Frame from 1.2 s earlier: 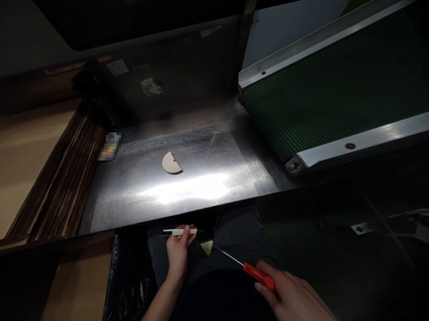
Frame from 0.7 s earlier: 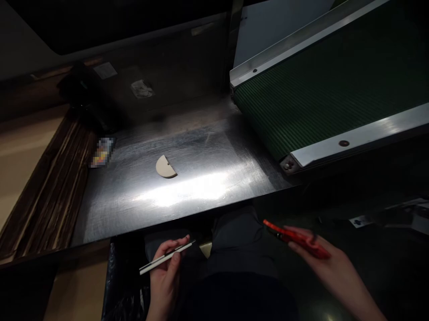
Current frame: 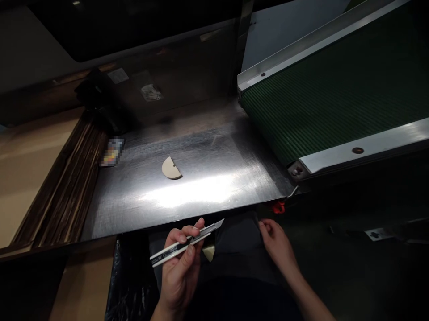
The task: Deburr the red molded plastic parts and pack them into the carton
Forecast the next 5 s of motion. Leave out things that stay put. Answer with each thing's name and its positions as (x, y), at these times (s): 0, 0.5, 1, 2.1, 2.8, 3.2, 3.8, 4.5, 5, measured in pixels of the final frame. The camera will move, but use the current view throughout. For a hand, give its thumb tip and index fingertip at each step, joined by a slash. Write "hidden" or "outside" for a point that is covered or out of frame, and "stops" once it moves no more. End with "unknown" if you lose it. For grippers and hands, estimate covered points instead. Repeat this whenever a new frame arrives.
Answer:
white utility knife: (186, 244) (184, 281) (194, 302) (196, 307) (198, 307) (199, 306) (202, 306) (202, 309) (202, 314)
left hand: (191, 245)/(185, 243) (200, 275)/(195, 300) (186, 263)/(208, 274) (202, 273)/(216, 279) (204, 275)/(218, 282) (205, 274)/(220, 286) (210, 275)/(222, 288) (212, 280)/(226, 295) (205, 283)/(222, 302)
right hand: (257, 217)/(258, 222) (210, 236)/(209, 241) (189, 255)/(206, 260) (188, 251)/(200, 258) (194, 251)/(200, 257) (196, 250)/(202, 256) (200, 249)/(206, 255) (203, 244)/(208, 250) (225, 215)/(227, 228)

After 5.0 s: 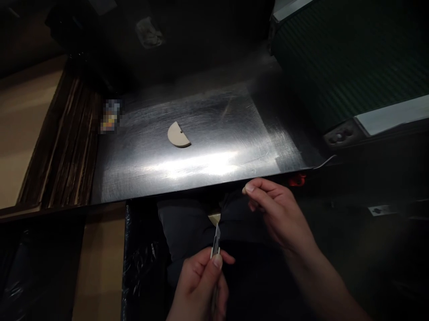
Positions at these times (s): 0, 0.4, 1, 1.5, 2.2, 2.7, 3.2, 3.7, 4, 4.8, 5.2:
white utility knife: (215, 272) (213, 277) (215, 282) (211, 276) (198, 260) (195, 261) (193, 261) (202, 255) (209, 268) (182, 310) (194, 315)
left hand: (220, 248)/(234, 262) (220, 245)/(230, 255) (214, 256)/(226, 257) (220, 254)/(219, 258) (210, 247)/(209, 242) (210, 246)/(206, 240) (208, 244)/(204, 239) (210, 247)/(208, 237) (223, 258)/(214, 243) (222, 291)/(195, 247) (188, 253)/(220, 259)
right hand: (244, 184)/(244, 197) (209, 228)/(214, 232) (212, 231)/(211, 232) (208, 228)/(210, 229) (209, 225)/(209, 232) (208, 222)/(208, 229) (203, 217)/(203, 226) (202, 213)/(204, 223) (201, 215)/(202, 224) (165, 206)/(165, 226) (180, 198)/(176, 207)

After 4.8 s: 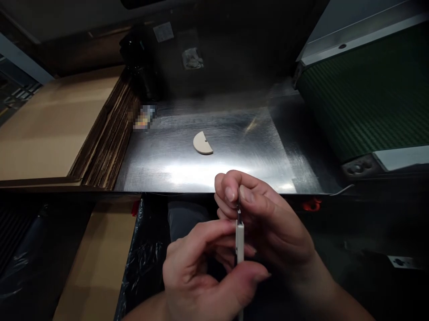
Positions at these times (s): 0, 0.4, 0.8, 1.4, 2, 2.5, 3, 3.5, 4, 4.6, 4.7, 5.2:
white utility knife: (240, 263) (245, 272) (249, 277) (248, 272) (248, 271) (245, 271) (244, 272) (241, 273) (226, 240) (226, 226) (226, 226) (226, 222)
left hand: (260, 266)/(241, 227) (232, 233)/(261, 240) (232, 232)/(267, 250) (233, 229)/(269, 246) (233, 231)/(266, 248) (231, 230)/(267, 251) (230, 231)/(264, 249) (227, 232)/(259, 245) (231, 216)/(242, 223) (235, 209)/(240, 219) (235, 209)/(239, 219) (234, 205)/(238, 214)
right hand: (237, 185)/(229, 202) (237, 185)/(230, 193) (240, 189)/(234, 198) (240, 185)/(236, 190) (244, 185)/(243, 192) (242, 184)/(244, 190) (239, 183)/(241, 191) (234, 186)/(232, 199) (226, 195)/(231, 209) (225, 192)/(221, 204) (224, 191)/(221, 204) (223, 187)/(219, 201)

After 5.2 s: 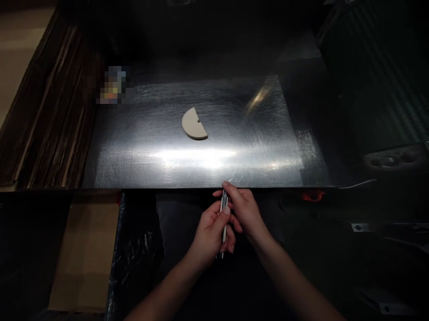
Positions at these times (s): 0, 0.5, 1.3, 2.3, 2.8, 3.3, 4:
white utility knife: (223, 223) (225, 220) (226, 217) (223, 219) (229, 233) (228, 237) (284, 195)
left hand: (233, 205)/(236, 212) (233, 204)/(233, 211) (233, 204)/(232, 212) (229, 203)/(233, 205) (230, 207)/(236, 202) (231, 207)/(233, 203) (249, 221)/(254, 220)
right hand: (220, 181)/(214, 195) (221, 178)/(213, 194) (222, 180)/(224, 196) (233, 199)/(219, 207) (233, 204)/(214, 201) (229, 203)/(212, 203) (263, 166)/(254, 179)

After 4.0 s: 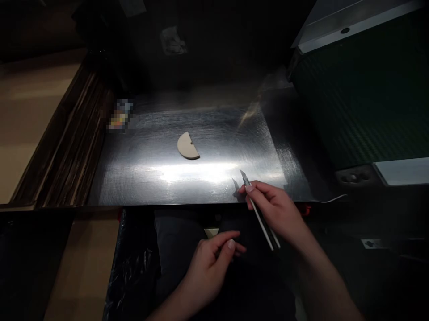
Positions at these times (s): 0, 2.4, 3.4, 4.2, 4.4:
white utility knife: (259, 212) (261, 183) stops
red molded plastic part: hidden (369, 70) (164, 192) (161, 184) (135, 170)
red molded plastic part: hidden outside (236, 198) (231, 199) (230, 199)
thin red plastic sprue: hidden outside (202, 186) (197, 199) (151, 177)
left hand: (235, 237)/(243, 235) (296, 200)/(270, 161) (175, 201)/(184, 174) (147, 205)/(182, 179) (112, 188)/(141, 155)
right hand: (244, 185)/(240, 196) outside (240, 259)/(234, 161) unknown

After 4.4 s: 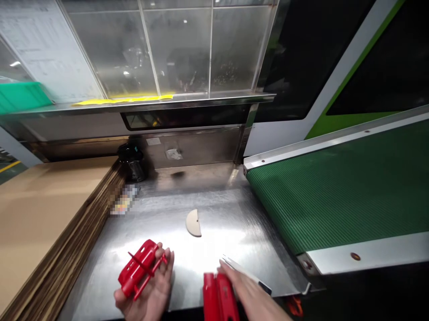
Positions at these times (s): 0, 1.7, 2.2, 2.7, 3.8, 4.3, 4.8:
red molded plastic part: (137, 267) (137, 266) (145, 258) (150, 266) hidden hidden outside
red molded plastic part: (220, 299) (230, 220) stops
thin red plastic sprue: (149, 274) (156, 255) (163, 251) (172, 262) hidden hidden hidden
left hand: (113, 292)/(145, 249) (130, 269)/(150, 249) (137, 263)/(159, 244) (152, 276)/(167, 252) unknown

